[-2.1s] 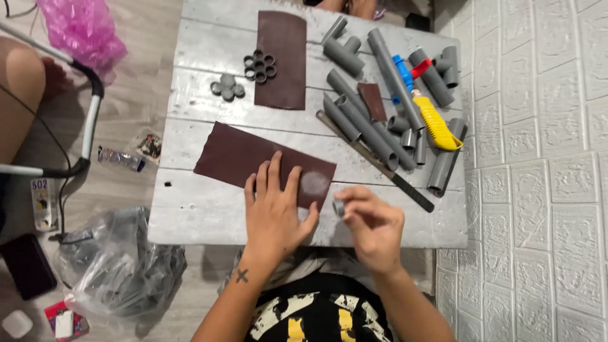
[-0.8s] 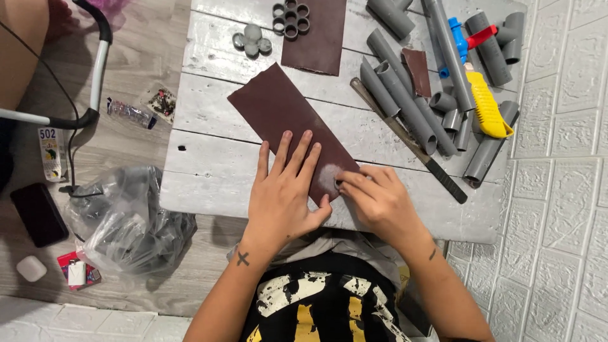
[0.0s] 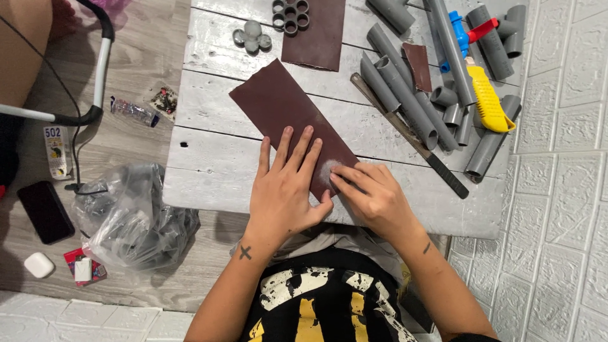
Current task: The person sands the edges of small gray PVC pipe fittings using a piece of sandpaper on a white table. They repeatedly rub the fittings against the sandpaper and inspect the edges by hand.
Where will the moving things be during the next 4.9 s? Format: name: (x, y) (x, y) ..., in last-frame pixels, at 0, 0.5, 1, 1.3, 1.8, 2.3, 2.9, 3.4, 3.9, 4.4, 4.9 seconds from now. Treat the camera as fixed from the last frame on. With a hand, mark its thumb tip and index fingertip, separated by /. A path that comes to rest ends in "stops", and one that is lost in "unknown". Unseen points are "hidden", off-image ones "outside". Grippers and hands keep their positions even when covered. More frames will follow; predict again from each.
small gray PVC ring: (334, 175) (330, 168) (328, 169) (329, 168) (328, 172) (332, 176) (356, 203) (357, 238) (337, 164) (338, 157) (337, 162)
large brown sandpaper sheet with a pale dust spot: (295, 130) (293, 131) (292, 131) (292, 132) (292, 132) (294, 132) (294, 132) (285, 148) (284, 146) (285, 146) (286, 153)
left hand: (323, 195)/(319, 141) (323, 195)/(319, 141) (324, 194)/(318, 141) (323, 195)/(319, 142) (323, 194)/(318, 140) (323, 194)/(319, 140) (331, 187)/(319, 140) (330, 182)/(309, 145) (330, 183)/(321, 137) (331, 185)/(322, 136) (332, 188)/(321, 142)
right hand: (339, 180)/(332, 178) (339, 173)/(328, 170) (335, 173)/(324, 171) (338, 172)/(327, 170) (337, 178)/(325, 175) (337, 181)/(329, 179) (352, 209)/(354, 198) (359, 250)/(368, 239) (339, 170)/(333, 167) (341, 165)/(333, 158) (340, 169)/(333, 164)

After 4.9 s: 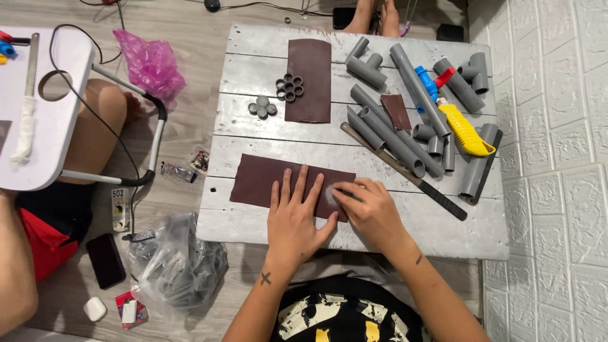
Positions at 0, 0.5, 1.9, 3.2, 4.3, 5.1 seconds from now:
small gray PVC ring: (335, 190) (334, 172) (352, 162) (345, 80) (343, 83) (340, 85)
large brown sandpaper sheet with a pale dust spot: (294, 187) (306, 187) stops
small brown sandpaper piece: (395, 111) (395, 111) (395, 111) (389, 84) (357, 90) (354, 93)
left hand: (335, 215)/(321, 175) (343, 199)/(319, 155) (342, 161)/(349, 154) (349, 91)/(340, 72) (347, 94)/(339, 78) (342, 97)/(337, 80)
right hand: (339, 196)/(333, 193) (340, 179)/(337, 158) (356, 162)/(358, 164) (392, 92)/(395, 83) (356, 113)/(347, 84) (350, 113)/(343, 79)

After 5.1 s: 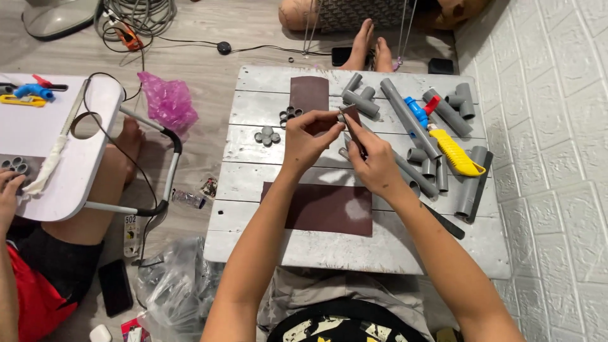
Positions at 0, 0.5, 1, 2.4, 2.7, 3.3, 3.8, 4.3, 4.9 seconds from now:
small brown sandpaper piece: (352, 123) (352, 121) (363, 118) (342, 122) (340, 119) (342, 116) (340, 116) (341, 115) (359, 110)
right hand: (349, 140)/(342, 112) (349, 145)/(340, 114) (368, 129)/(360, 103) (348, 134)/(337, 109) (346, 136)/(336, 106) (347, 132)/(341, 99) (346, 138)/(340, 101) (346, 137)/(340, 99) (369, 121)/(360, 97)

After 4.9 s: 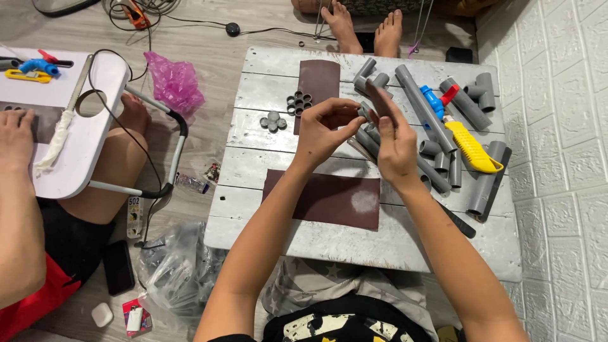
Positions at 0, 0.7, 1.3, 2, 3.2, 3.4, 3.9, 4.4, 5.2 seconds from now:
small gray PVC ring: (364, 111) (358, 109) (363, 117) (359, 114) hidden hidden (363, 211) (372, 109) (370, 114)
small brown sandpaper piece: (377, 102) (364, 110) (363, 108) (360, 112) (356, 113) (361, 112) (391, 98) (391, 110) (376, 114)
left hand: (362, 121)/(358, 104) (363, 119)/(357, 105) (367, 125)/(363, 113) (362, 121)/(357, 107) (363, 131)/(358, 119) (367, 137)/(363, 124) (353, 229)/(355, 204) (376, 116)/(372, 101) (374, 120)/(370, 108)
right hand: (387, 114)/(378, 88) (368, 127)/(360, 95) (370, 126)/(364, 94) (371, 134)/(361, 101) (365, 142)/(358, 106) (372, 139)/(363, 102) (402, 114)/(394, 81) (401, 121)/(388, 90) (385, 133)/(374, 98)

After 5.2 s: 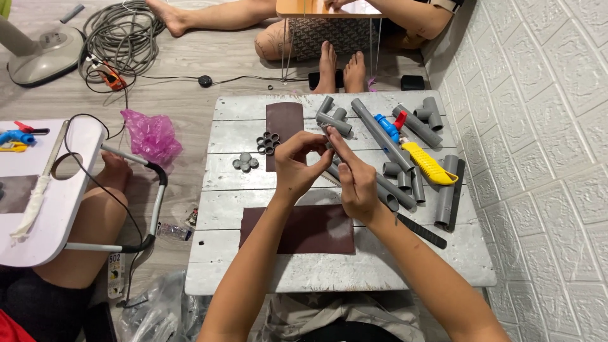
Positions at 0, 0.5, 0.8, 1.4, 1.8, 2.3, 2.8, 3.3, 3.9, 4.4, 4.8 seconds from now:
small gray PVC ring: (330, 144) (330, 141) (332, 143) (335, 147) (332, 143) (331, 145) (332, 148) (319, 131) (334, 144) (329, 139) (338, 144)
small brown sandpaper piece: (333, 144) (333, 140) (333, 142) (333, 140) (332, 138) (329, 138) (330, 138) (334, 138) (335, 138) (334, 140) (343, 134)
left hand: (334, 149)/(329, 139) (334, 146)/(327, 136) (335, 149)/(329, 138) (339, 152)/(332, 142) (337, 148)/(330, 140) (334, 149)/(328, 143) (336, 154)/(328, 146) (322, 137)/(316, 129) (338, 150)/(331, 139) (333, 145)/(325, 136) (342, 150)/(335, 138)
right hand: (342, 161)/(329, 131) (343, 156)/(330, 128) (344, 155)/(329, 129) (343, 154)/(329, 127) (342, 151)/(328, 124) (338, 148)/(325, 123) (337, 147)/(325, 123) (346, 149)/(331, 124) (345, 152)/(332, 127) (343, 151)/(328, 127) (361, 140)/(341, 127)

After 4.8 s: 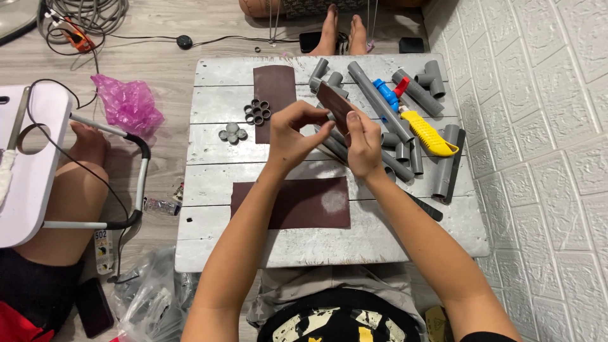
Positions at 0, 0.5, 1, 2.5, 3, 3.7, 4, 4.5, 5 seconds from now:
small gray PVC ring: (331, 117) (315, 103) (317, 106) (302, 98) (308, 102) (319, 113) (317, 111) (315, 109) (311, 109)
small brown sandpaper piece: (335, 105) (328, 112) (326, 111) (338, 101) (335, 97) (321, 109) (321, 109) (319, 108) (334, 105)
left hand: (334, 123)/(327, 110) (320, 109)/(311, 98) (323, 112)/(315, 102) (305, 104)/(298, 92) (306, 108)/(304, 95) (324, 118)/(317, 107) (321, 117)/(314, 107) (318, 115)/(310, 105) (314, 114)/(310, 100)
right hand: (355, 112)/(333, 98) (339, 119)/(320, 96) (335, 121)/(319, 97) (356, 113)/(339, 95) (328, 124)/(329, 98) (328, 120)/(321, 96) (326, 119)/(318, 95) (324, 121)/(316, 95) (339, 120)/(338, 89)

